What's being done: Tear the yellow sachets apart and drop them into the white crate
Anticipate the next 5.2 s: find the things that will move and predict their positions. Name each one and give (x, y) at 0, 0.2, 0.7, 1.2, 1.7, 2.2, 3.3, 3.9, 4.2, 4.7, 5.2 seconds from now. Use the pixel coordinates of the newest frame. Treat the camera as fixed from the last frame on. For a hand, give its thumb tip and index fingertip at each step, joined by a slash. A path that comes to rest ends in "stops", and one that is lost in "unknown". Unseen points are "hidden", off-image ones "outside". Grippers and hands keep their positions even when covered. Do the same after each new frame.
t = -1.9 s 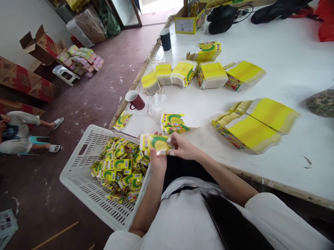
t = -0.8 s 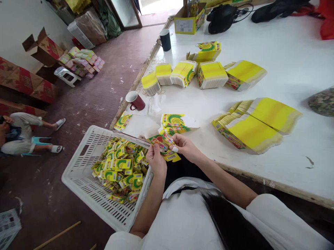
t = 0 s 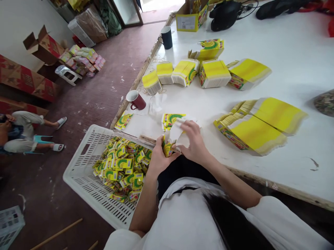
yellow and green printed carton: (172, 119) (172, 119) (172, 119) (172, 119) (172, 119) (175, 121) (169, 144) (175, 144) (176, 149) (170, 142) (173, 146)
left hand: (180, 153)/(167, 136) (184, 153)/(166, 136) (183, 154)/(171, 138) (173, 150)/(166, 139) (177, 150)/(166, 139) (134, 145)/(142, 142) (158, 142)/(156, 137) (182, 152)/(169, 137) (181, 153)/(175, 141) (172, 149)/(165, 138) (178, 154)/(172, 142)
right hand: (174, 142)/(172, 128) (174, 139)/(172, 131) (173, 139)/(170, 135) (176, 142)/(170, 129) (174, 150)/(171, 141) (182, 125)/(183, 122) (176, 139)/(175, 140) (176, 138)/(173, 128) (174, 144)/(167, 139) (178, 142)/(167, 133) (177, 152)/(173, 145)

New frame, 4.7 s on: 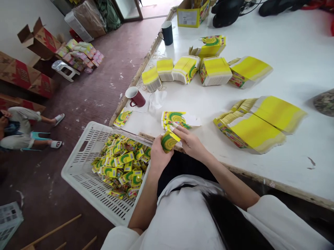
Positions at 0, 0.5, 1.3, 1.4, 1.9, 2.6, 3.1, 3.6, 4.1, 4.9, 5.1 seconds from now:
yellow and green printed carton: (175, 119) (175, 119) (163, 130) (155, 145) (168, 144) (173, 142) (171, 143) (170, 145) (168, 146) hidden hidden
yellow and green printed carton: hidden hidden hidden (174, 121) (174, 121) (174, 121) (174, 121) (174, 121) (174, 121) (173, 121) (164, 136)
left hand: (172, 147)/(165, 136) (177, 152)/(171, 140) (152, 144)/(157, 134) (151, 144)/(160, 134) (159, 140)/(161, 139) (179, 149)/(166, 134) (179, 150)/(166, 134) (175, 153)/(168, 141) (173, 153)/(166, 140) (149, 143)/(152, 139) (155, 146)/(158, 136)
right hand: (177, 141)/(167, 131) (177, 150)/(172, 143) (173, 138)/(177, 131) (167, 152)/(172, 143) (172, 142)/(171, 140) (175, 138)/(170, 127) (174, 144)/(165, 133) (178, 147)/(172, 147) (175, 146)/(172, 147) (182, 129)/(183, 124) (174, 141)/(178, 135)

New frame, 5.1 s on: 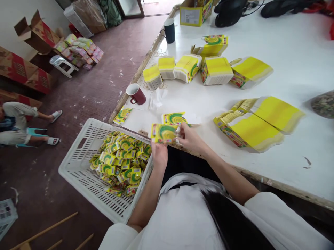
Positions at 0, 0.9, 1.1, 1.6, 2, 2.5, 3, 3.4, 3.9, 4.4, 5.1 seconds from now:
yellow and green printed carton: (165, 133) (169, 144) (170, 142) (175, 145) (173, 139) (173, 144) hidden hidden hidden hidden hidden
yellow and green printed carton: (175, 118) (175, 118) (175, 118) (175, 118) (175, 118) (175, 118) (175, 121) (172, 124) (158, 143) (168, 145) (174, 140)
left hand: (156, 143)/(159, 133) (167, 151)/(154, 130) (178, 148)/(168, 139) (178, 151)/(171, 138) (177, 146)/(168, 134) (178, 152)/(171, 137) (147, 147)/(153, 138) (163, 140)/(160, 133) (148, 143)/(163, 135) (161, 137)/(159, 133) (181, 148)/(169, 135)
right hand: (174, 139)/(179, 133) (179, 140)/(174, 145) (175, 141)/(173, 126) (174, 142)/(167, 137) (176, 140)/(168, 129) (176, 148)/(176, 142) (182, 125)/(183, 120) (179, 136)/(182, 130) (165, 155)/(172, 146) (172, 144)/(172, 146) (178, 138)/(176, 122)

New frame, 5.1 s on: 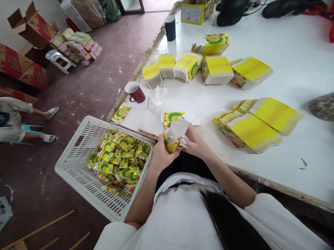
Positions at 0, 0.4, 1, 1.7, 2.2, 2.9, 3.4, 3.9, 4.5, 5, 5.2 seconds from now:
yellow and green printed carton: (174, 139) (174, 145) (173, 142) (172, 143) (167, 146) (171, 142) (172, 142) (173, 141) hidden hidden hidden
yellow and green printed carton: (174, 117) (174, 117) (174, 117) (174, 117) (174, 117) (174, 117) (174, 117) (174, 117) (176, 119) (152, 141) (154, 141)
left hand: (180, 147)/(169, 134) (179, 150)/(169, 137) (176, 147)/(171, 134) (179, 149)/(169, 132) (174, 151)/(161, 133) (178, 148)/(167, 135) (177, 148)/(165, 132) (180, 146)/(168, 133) (149, 146)/(136, 138) (142, 139)/(155, 133) (144, 139)/(155, 134)
right hand: (177, 137)/(176, 121) (177, 144)/(166, 133) (177, 143)/(165, 139) (178, 148)/(172, 146) (171, 149)/(166, 143) (174, 146)/(174, 141) (174, 148)/(171, 134) (178, 137)/(173, 125) (184, 126)/(184, 121) (162, 158)/(170, 148) (161, 157)/(169, 145)

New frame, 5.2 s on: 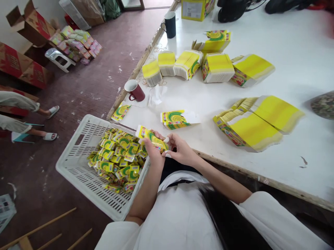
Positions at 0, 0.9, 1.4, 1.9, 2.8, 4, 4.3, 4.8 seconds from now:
yellow and green printed carton: (153, 140) (166, 135) (174, 142) (171, 138) (167, 140) hidden hidden hidden
yellow and green printed carton: (174, 118) (174, 118) (174, 118) (174, 118) (174, 118) (169, 120) (146, 139) (165, 138)
left hand: (143, 137)/(154, 133) (175, 148)/(161, 128) (179, 148)/(173, 134) (172, 146)/(166, 133) (172, 148)/(164, 134) (167, 141)/(164, 131) (135, 136)/(150, 133) (161, 134)/(157, 128)
right hand: (160, 156)/(168, 144) (174, 139)/(168, 143) (172, 136)/(167, 128) (173, 138)/(168, 123) (172, 143)/(170, 143) (179, 127)/(180, 123) (162, 153)/(167, 146) (172, 137)/(174, 136)

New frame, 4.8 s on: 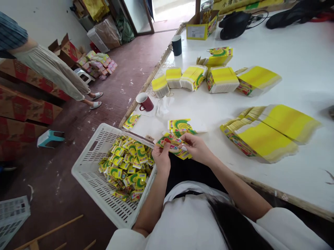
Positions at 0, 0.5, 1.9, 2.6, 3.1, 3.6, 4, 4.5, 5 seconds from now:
yellow and green printed carton: (181, 126) (181, 126) (181, 126) (181, 126) (158, 146) (164, 141) (171, 147) (171, 150) (181, 148)
left hand: (169, 141)/(165, 136) (183, 152)/(174, 140) (177, 153)/(169, 140) (169, 149)/(163, 140) (147, 142)/(162, 137) unknown
right hand: (180, 144)/(181, 144) (181, 143)/(183, 127) (180, 148)/(181, 128) (190, 130)/(191, 128) (171, 153)/(174, 152) (174, 146)/(173, 142) (178, 142)/(177, 143) (184, 142)/(180, 145) (185, 139)/(181, 131)

